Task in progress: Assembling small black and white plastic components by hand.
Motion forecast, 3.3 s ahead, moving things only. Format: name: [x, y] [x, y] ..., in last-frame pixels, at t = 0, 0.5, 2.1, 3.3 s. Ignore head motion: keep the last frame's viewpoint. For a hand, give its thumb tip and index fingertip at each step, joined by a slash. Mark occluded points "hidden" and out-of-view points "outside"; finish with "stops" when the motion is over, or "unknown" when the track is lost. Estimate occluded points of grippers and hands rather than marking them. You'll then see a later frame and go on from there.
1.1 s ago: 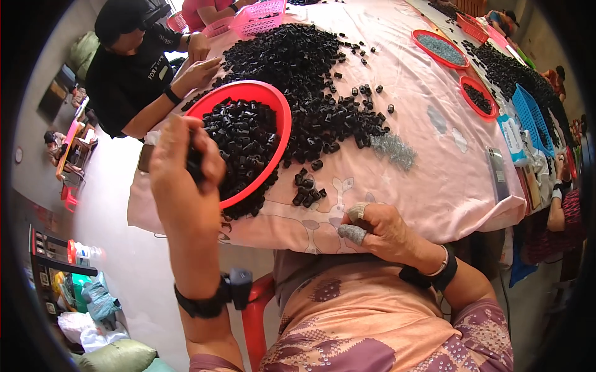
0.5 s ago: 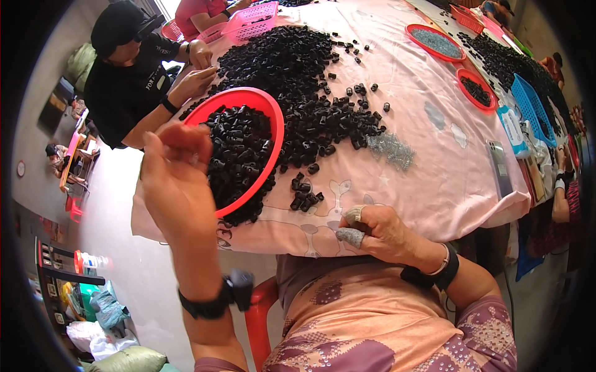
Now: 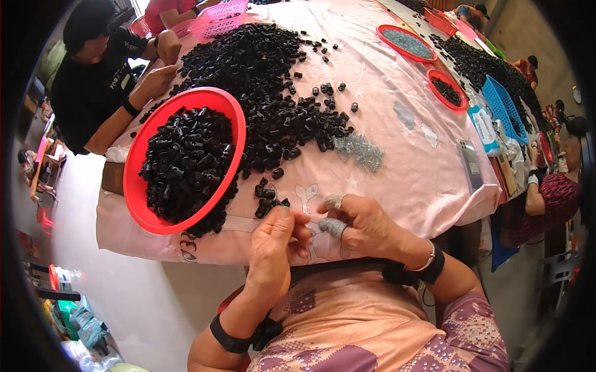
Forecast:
small black plastic cap: hidden [290, 156] [307, 221] [310, 243]
left hand: [284, 210]/[303, 220] [308, 217]/[322, 233] [304, 223]/[309, 219] [314, 249]/[317, 237]
right hand: [325, 225]/[322, 213] [312, 160]/[291, 144] [340, 216]/[333, 191] [343, 214]/[339, 197]

